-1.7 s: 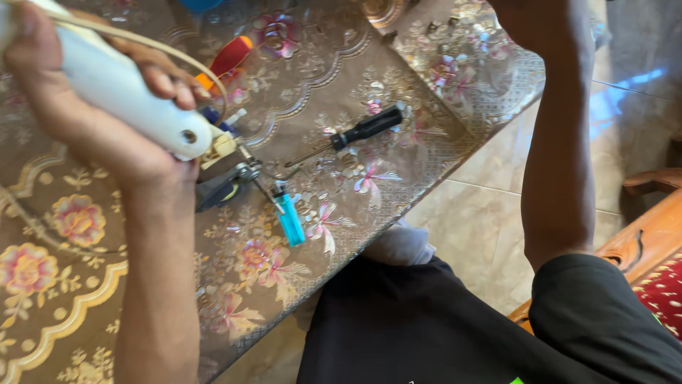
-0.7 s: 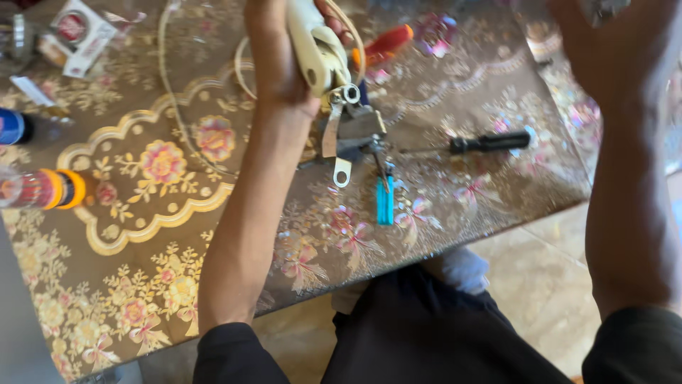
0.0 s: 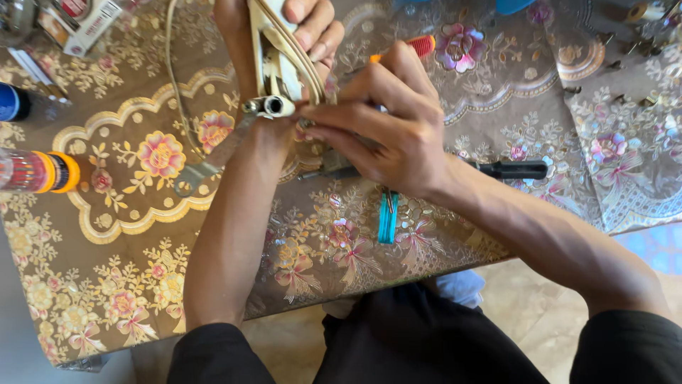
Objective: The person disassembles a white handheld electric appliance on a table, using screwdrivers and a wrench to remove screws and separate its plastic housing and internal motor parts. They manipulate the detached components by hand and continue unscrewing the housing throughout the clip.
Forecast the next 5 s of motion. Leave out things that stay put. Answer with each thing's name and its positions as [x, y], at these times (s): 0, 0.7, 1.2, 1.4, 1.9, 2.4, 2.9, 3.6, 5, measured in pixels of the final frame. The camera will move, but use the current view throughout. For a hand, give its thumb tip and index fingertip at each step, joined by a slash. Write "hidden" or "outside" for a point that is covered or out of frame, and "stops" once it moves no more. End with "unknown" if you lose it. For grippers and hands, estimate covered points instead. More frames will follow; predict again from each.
white plastic appliance housing with cord and metal link: [275, 51] [283, 53] [283, 53] [294, 52] [292, 51] [286, 44] [296, 54] [305, 53] [328, 63]
small metal nut: [306, 124] [320, 73] [313, 95] [322, 83] [324, 79] [322, 69] [328, 84] [331, 89] hidden
left hand: outside/[281, 15] outside/[299, 35] outside/[297, 34] outside/[312, 33] outside/[306, 30] outside/[300, 16] outside/[315, 34] outside/[327, 37] outside/[351, 45]
right hand: [308, 135]/[311, 109] [319, 88]/[330, 70] [317, 107]/[327, 88] [324, 98]/[332, 82] [341, 105]/[337, 81] [338, 109]/[331, 72] [343, 93]/[341, 78] [342, 101]/[352, 73] [383, 110]/[348, 88]

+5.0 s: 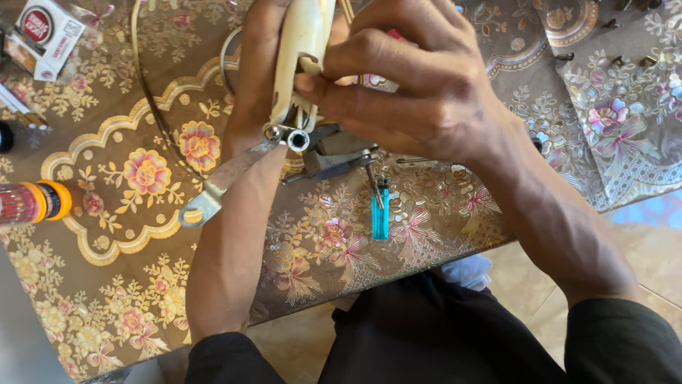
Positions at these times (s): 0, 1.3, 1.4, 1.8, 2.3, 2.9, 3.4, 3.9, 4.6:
white plastic appliance housing with cord and metal link: [302, 59] [235, 52] [237, 39] [257, 27] [246, 49] [229, 57] [249, 73] [258, 74] [255, 63]
left hand: outside/[323, 37] outside/[246, 38] outside/[243, 23] outside [312, 94]/[307, 84] [301, 116]/[290, 93] [303, 132]/[298, 106] [307, 118]/[299, 89] [318, 104]/[309, 87]
right hand: [361, 104]/[319, 88] [312, 151]/[286, 95] [312, 153]/[299, 83] [331, 115]/[326, 89] [334, 136]/[332, 103] [419, 134]/[394, 105] [645, 62]/[643, 49] [630, 1]/outside [353, 112]/[345, 103]

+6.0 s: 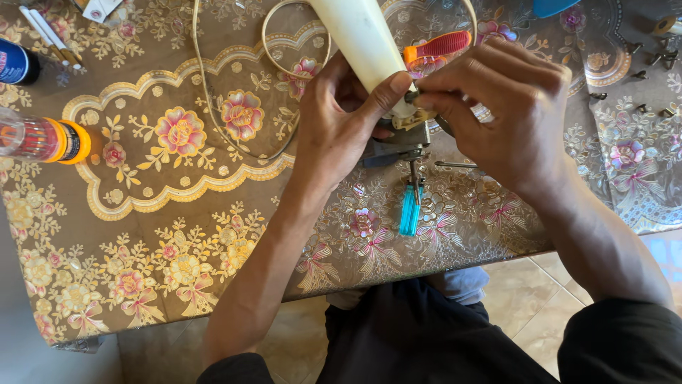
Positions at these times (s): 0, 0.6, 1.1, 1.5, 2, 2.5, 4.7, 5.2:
white plastic appliance housing with cord and metal link: [364, 45] [363, 46] [355, 57] [360, 67] [361, 77] [367, 80] [370, 65] [371, 68]
black-handled screwdriver: [464, 165] [464, 165] [464, 165] [502, 170] [495, 90] [490, 89] hidden [479, 76]
small dark screw: [411, 97] [408, 98] [398, 98] [393, 106] [394, 109] [399, 119] hidden [404, 120]
left hand: [405, 80]/[389, 67] [405, 75]/[391, 69] [390, 80]/[386, 75] [388, 90]/[383, 78] [389, 92]/[381, 85] [397, 95]/[380, 89] [400, 98]/[385, 90] [403, 100]/[387, 91]
right hand: [425, 96]/[431, 88] [426, 91]/[415, 98] [476, 127]/[479, 43] [507, 185]/[511, 161] [544, 119]/[529, 104] [549, 121]/[520, 101] unknown

